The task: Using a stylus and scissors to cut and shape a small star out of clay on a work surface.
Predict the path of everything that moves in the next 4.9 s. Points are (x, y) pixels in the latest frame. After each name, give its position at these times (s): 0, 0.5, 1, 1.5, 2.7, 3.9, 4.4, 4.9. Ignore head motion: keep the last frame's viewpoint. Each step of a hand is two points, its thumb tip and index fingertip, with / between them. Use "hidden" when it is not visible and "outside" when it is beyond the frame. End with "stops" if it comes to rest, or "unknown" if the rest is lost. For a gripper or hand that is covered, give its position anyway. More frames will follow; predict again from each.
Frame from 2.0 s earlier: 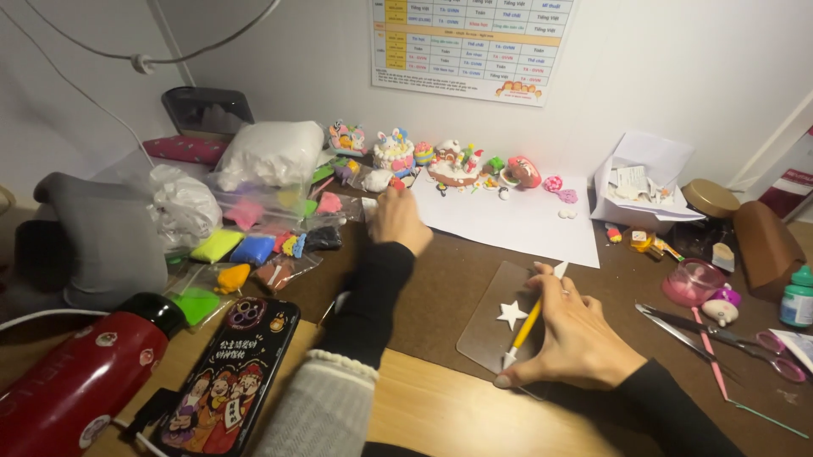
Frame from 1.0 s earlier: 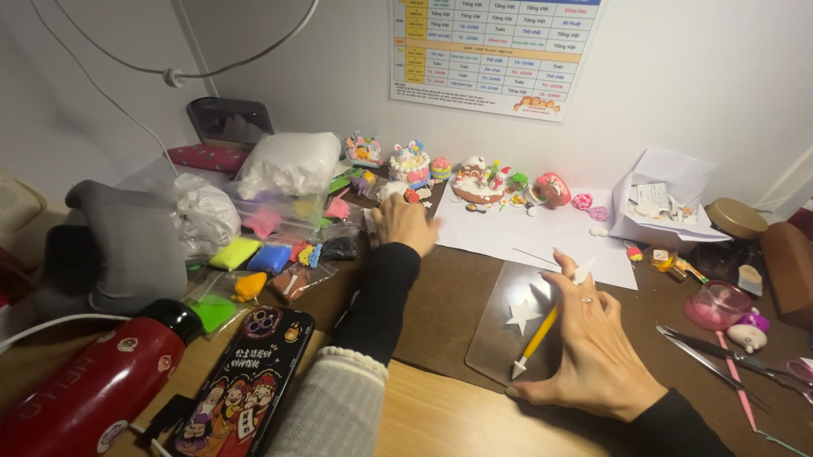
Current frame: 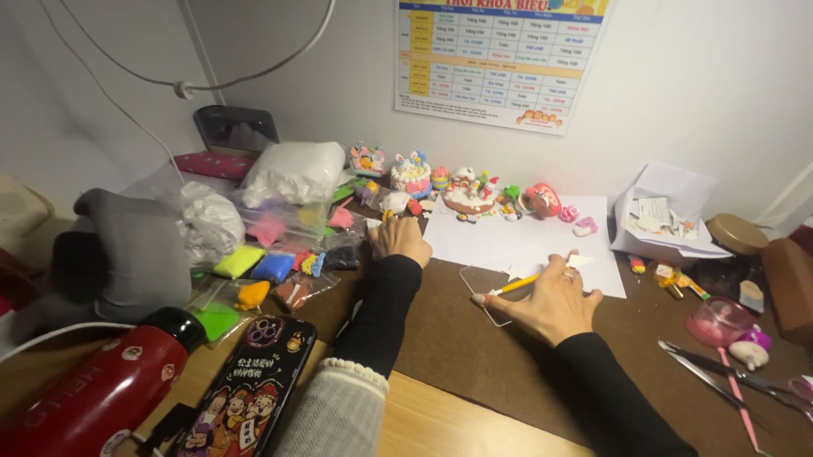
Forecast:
yellow stylus with white tips: (525, 282) (616, 243) (586, 301) (603, 341) (602, 323) stops
white clay star piece: (520, 269) (515, 268) (515, 268) (515, 268) (509, 263) (549, 222) stops
left hand: (420, 235)/(413, 233) (484, 245)/(483, 236) (480, 246)/(488, 242) (491, 253)/(497, 246) (486, 260)/(486, 263) (566, 297)/(562, 294) (516, 239)/(513, 239) (517, 223)/(518, 243)
right hand: (479, 300)/(552, 262) (567, 268)/(615, 233) (598, 291)/(575, 289) (595, 315)/(595, 318) (512, 274)/(515, 257) (547, 221)/(542, 218) (519, 238)/(516, 240) (542, 229)/(539, 221)

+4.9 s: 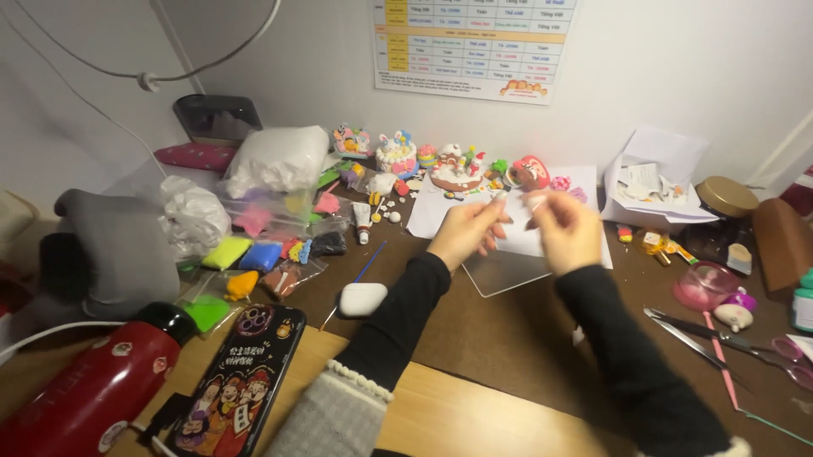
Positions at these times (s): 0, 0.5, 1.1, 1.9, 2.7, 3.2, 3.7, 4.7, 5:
white clay star piece: (532, 201) (516, 241) (504, 239) (513, 238) (518, 219) (514, 217) (511, 220) (505, 224) (507, 232)
left hand: (504, 199)/(507, 219) (516, 235)/(515, 236) (503, 238)/(501, 236) (510, 231)/(512, 224) (513, 220)/(518, 217) (508, 218)/(512, 216) (506, 219)/(510, 209) (499, 226)/(497, 227) (504, 229)/(498, 229)
right hand: (530, 203)/(526, 195) (513, 253)/(517, 224) (503, 254)/(505, 222) (508, 244)/(511, 228) unknown

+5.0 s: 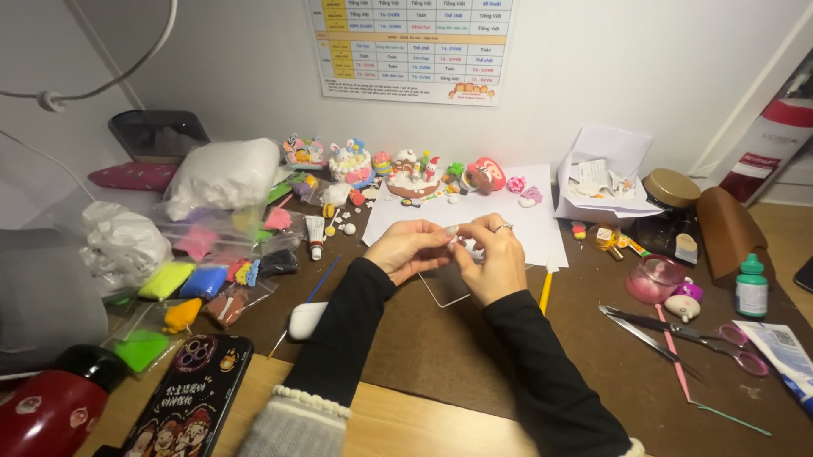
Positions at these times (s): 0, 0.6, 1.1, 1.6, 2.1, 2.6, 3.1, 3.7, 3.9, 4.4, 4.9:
white clay star piece: (456, 237) (446, 242) (456, 229) (468, 236) (457, 228) (467, 240) (470, 257) (458, 268) (458, 270) (457, 270) (459, 263)
left hand: (453, 234)/(448, 235) (441, 240)/(437, 224) (462, 213)/(462, 215) (468, 231)/(466, 224) (449, 225)/(445, 215) (460, 226)/(467, 216) (472, 240)/(470, 237) (470, 250)/(467, 250) (470, 251)/(466, 249) (471, 252)/(467, 249) (466, 242)/(465, 245)
right hand: (455, 247)/(455, 234) (456, 246)/(457, 238) (467, 233)/(483, 208) (460, 247)/(459, 218) (471, 233)/(473, 228) (467, 243)/(466, 221) (465, 241)/(467, 238) (458, 265)/(455, 234) (456, 272)/(453, 220) (460, 274)/(453, 221) (472, 259)/(463, 232)

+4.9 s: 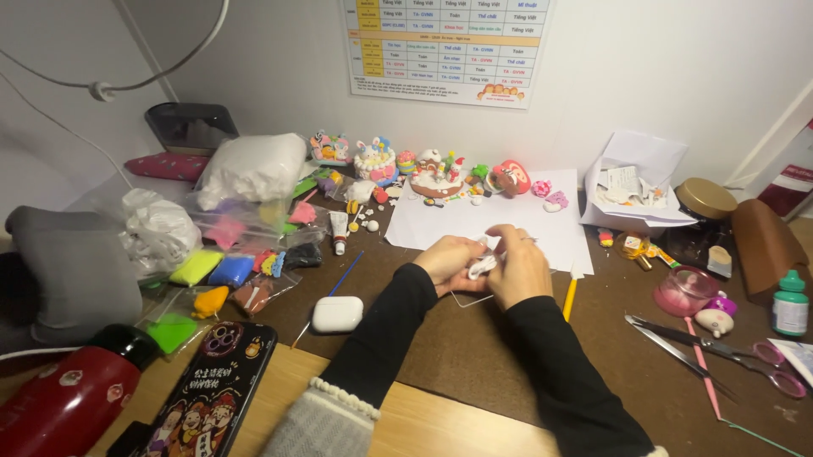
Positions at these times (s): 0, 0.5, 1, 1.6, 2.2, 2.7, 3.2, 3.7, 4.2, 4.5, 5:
left hand: (490, 244)/(488, 248) (516, 242)/(530, 214) (489, 207)/(526, 209) (430, 188)/(471, 188) (428, 192)/(467, 191) (496, 247)/(493, 200) (493, 214)/(527, 216) (464, 204)/(499, 206) (447, 210)/(482, 212) (443, 205)/(482, 212) (481, 212)/(509, 222)
right hand: (495, 262)/(487, 235) (510, 226)/(521, 198) (500, 229)/(508, 198) (450, 248)/(462, 205) (449, 228)/(461, 194) (462, 229)/(466, 191) (500, 225)/(498, 188) (482, 232)/(476, 198) (473, 228)/(462, 196) (476, 231)/(462, 200) (472, 224)/(461, 202)

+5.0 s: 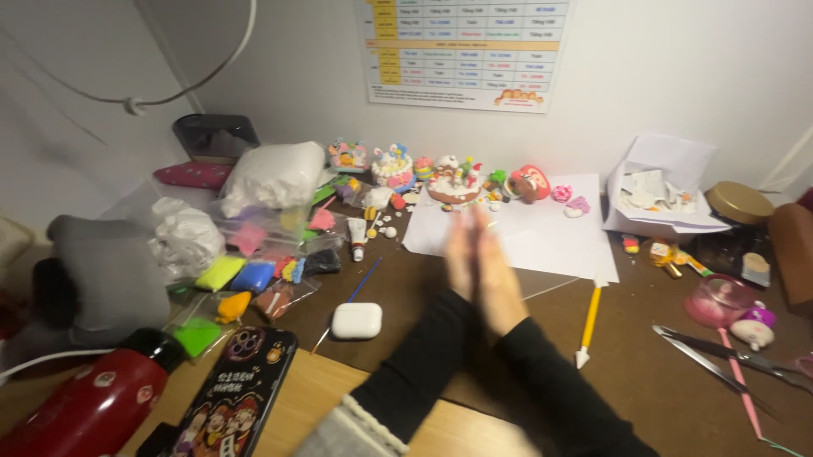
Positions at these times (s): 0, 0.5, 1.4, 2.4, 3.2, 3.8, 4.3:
white clay star piece: hidden (543, 281) (471, 238) (477, 239) hidden hidden hidden
red swirl clay figure: (528, 184) (528, 184) (528, 179) (542, 172) stops
left hand: (499, 216)/(528, 226) (555, 265)/(560, 251) (474, 222)/(477, 209) (473, 203)/(490, 217) (444, 197)/(457, 192) (490, 232)/(480, 204) (477, 215)/(484, 198)
right hand: (490, 229)/(478, 206) (581, 211)/(581, 194) (527, 201)/(550, 173) (552, 164)/(557, 155) (479, 224)/(474, 202) (526, 215)/(517, 193) (546, 212)/(523, 202)

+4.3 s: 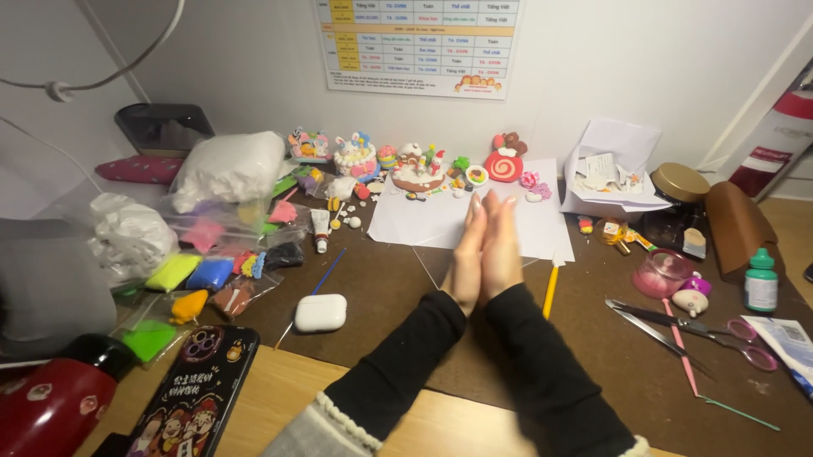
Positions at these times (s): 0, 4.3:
left hand: (442, 204)/(448, 188) (458, 203)/(467, 213)
right hand: (506, 199)/(486, 190) (673, 242)/(670, 185)

